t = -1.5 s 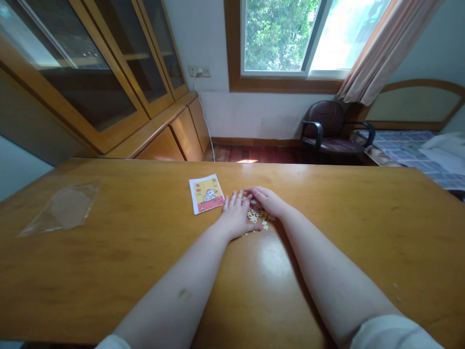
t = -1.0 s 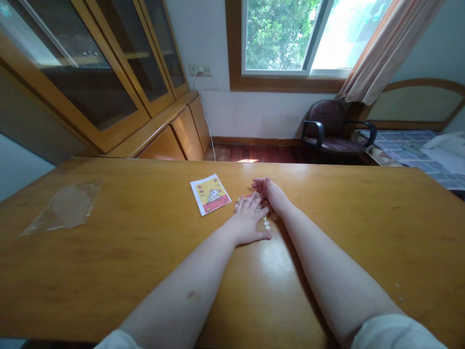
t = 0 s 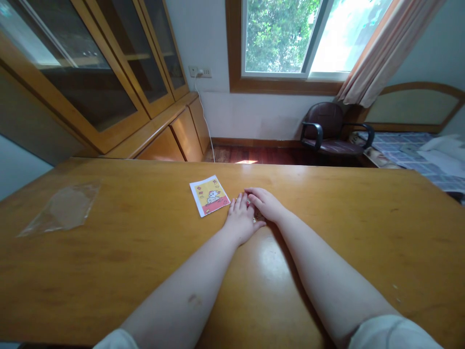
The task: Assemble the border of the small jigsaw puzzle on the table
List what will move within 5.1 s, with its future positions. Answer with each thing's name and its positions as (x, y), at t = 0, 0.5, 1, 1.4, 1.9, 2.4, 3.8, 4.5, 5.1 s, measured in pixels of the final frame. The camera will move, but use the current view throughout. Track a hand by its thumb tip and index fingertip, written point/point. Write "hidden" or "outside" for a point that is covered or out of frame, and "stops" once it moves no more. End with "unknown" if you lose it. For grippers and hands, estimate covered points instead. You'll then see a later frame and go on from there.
cartoon puzzle reference card: (210, 195) (210, 195) (210, 195) (210, 195) (210, 195) (208, 194) (199, 190) stops
left hand: (264, 222)/(253, 198) (256, 214)/(253, 197) (258, 211)/(263, 206) (271, 230)/(264, 201) (265, 214)/(264, 203) (241, 201)/(233, 191) (237, 196)/(239, 189) (243, 192)/(236, 180) (242, 193)/(236, 180)
right hand: (247, 196)/(243, 193) (249, 192)/(243, 194) (264, 179)/(254, 189) (271, 175)/(262, 185) (265, 177)/(259, 187) (258, 182)/(254, 191) (270, 186)/(269, 182) (259, 193)/(266, 179) unknown

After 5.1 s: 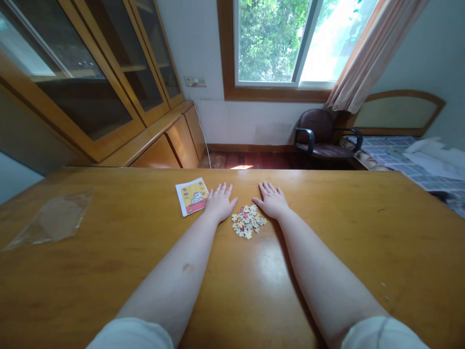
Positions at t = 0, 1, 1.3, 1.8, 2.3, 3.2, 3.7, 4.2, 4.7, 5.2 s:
red jigsaw piece: hidden hidden hidden (252, 200) (252, 197) (260, 192) hidden hidden hidden hidden
white-backed jigsaw piece: hidden hidden hidden hidden hidden (256, 206) (255, 205) (255, 196) hidden hidden
left hand: (236, 198)/(231, 185) (210, 197)/(208, 188) (219, 186)/(215, 178) (239, 197)/(244, 197) (237, 196)/(242, 196) (241, 201)/(246, 197) (240, 200)/(245, 197) (240, 200)/(245, 199) (244, 205)/(245, 203) (244, 204)/(244, 204)

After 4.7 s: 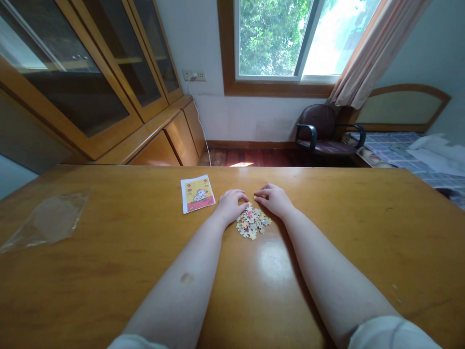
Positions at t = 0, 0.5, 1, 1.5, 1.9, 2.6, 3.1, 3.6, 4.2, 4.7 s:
yellow jigsaw piece: (249, 205) (251, 202) (249, 201) (248, 200) (245, 198) (244, 199) (243, 200) (238, 194) hidden hidden
left hand: (248, 204)/(248, 202) (247, 203)/(248, 203) (248, 200)/(249, 199) (240, 200)/(248, 202) (243, 201)/(245, 196) (244, 200)/(245, 197) (238, 197)/(244, 196) (234, 196)/(238, 194) (243, 198)/(249, 197) (250, 215)/(258, 213)
right hand: (255, 197)/(254, 195) (255, 198)/(253, 199) (252, 200)/(252, 202) (262, 191)/(265, 197) (254, 198)/(255, 200) (250, 204)/(249, 204) (251, 203)/(249, 203) (251, 204)/(252, 204) (255, 199)/(256, 200) (261, 191)/(260, 194)

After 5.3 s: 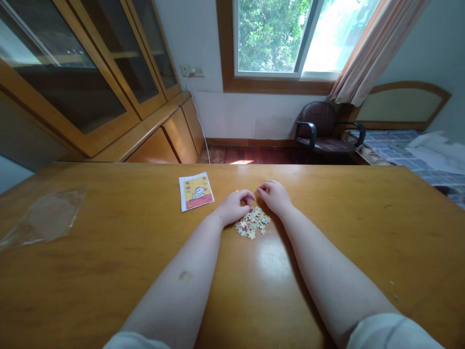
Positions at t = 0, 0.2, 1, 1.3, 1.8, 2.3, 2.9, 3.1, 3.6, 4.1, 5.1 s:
red jigsaw piece: (251, 208) (250, 205) (248, 201) (248, 201) (249, 203) (258, 191) (266, 183) stops
left hand: (246, 208)/(255, 202) (248, 204)/(253, 197) (245, 198)/(249, 195) (244, 196)/(246, 189) (237, 191)/(240, 190) (237, 194)/(241, 193) (233, 186)/(235, 184) (233, 186)/(235, 184) (233, 186)/(234, 184) (239, 189)/(242, 189) (253, 206)/(255, 204)
right hand: (259, 189)/(258, 192) (256, 190)/(256, 194) (255, 191)/(257, 196) (253, 192)/(255, 196) (249, 200)/(251, 201) (259, 191)/(259, 192) (236, 219)/(236, 212) (235, 218)/(235, 214) (266, 186)/(264, 187) (261, 187)/(260, 189) (259, 185)/(259, 190)

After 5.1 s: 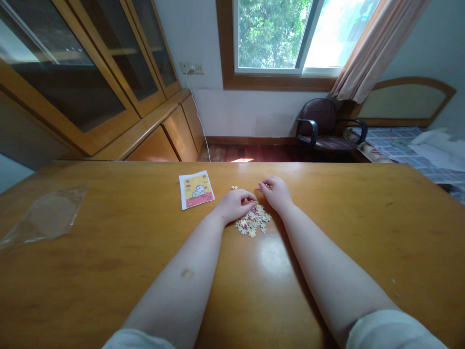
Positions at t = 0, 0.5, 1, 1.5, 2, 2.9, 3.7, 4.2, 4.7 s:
yellow jigsaw piece: (255, 203) (246, 189) (244, 191) hidden hidden hidden (242, 192) stops
left hand: (254, 204)/(256, 202) (245, 190)/(247, 186) (241, 194)/(245, 192) (244, 198)/(250, 196) (241, 194)/(245, 195) (251, 198)/(251, 200) (235, 191)/(235, 192) (244, 197)/(249, 197) (252, 204)/(256, 201)
right hand: (260, 183)/(260, 187) (254, 189)/(255, 195) (254, 192)/(255, 197) (253, 193)/(255, 196) (253, 202)/(254, 201) (250, 199)/(252, 197) (254, 192)/(253, 195) (252, 192)/(252, 198) (256, 185)/(258, 195)

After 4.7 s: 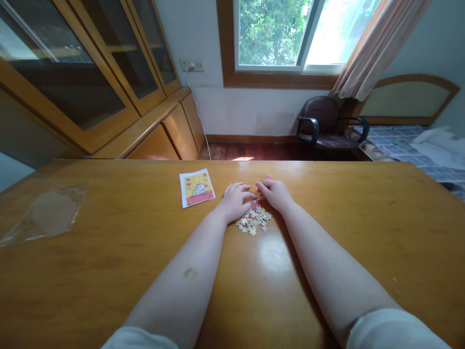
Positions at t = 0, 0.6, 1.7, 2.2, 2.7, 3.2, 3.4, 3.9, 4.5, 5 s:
cream jigsaw piece: hidden (254, 199) (251, 196) (252, 198) (252, 199) (254, 190) (258, 187) (264, 184) (268, 182) (268, 182)
left hand: (253, 202)/(257, 200) (245, 198)/(252, 201) (246, 193)/(249, 191) (237, 188)/(240, 187) stops
right hand: (257, 183)/(258, 194) (255, 185)/(258, 197) (252, 195)/(252, 195) (251, 198)/(254, 197) (252, 200)/(253, 197) (256, 190)/(255, 189) (260, 186)/(259, 186) (267, 184)/(264, 185) (247, 212)/(244, 205) (247, 211)/(247, 208)

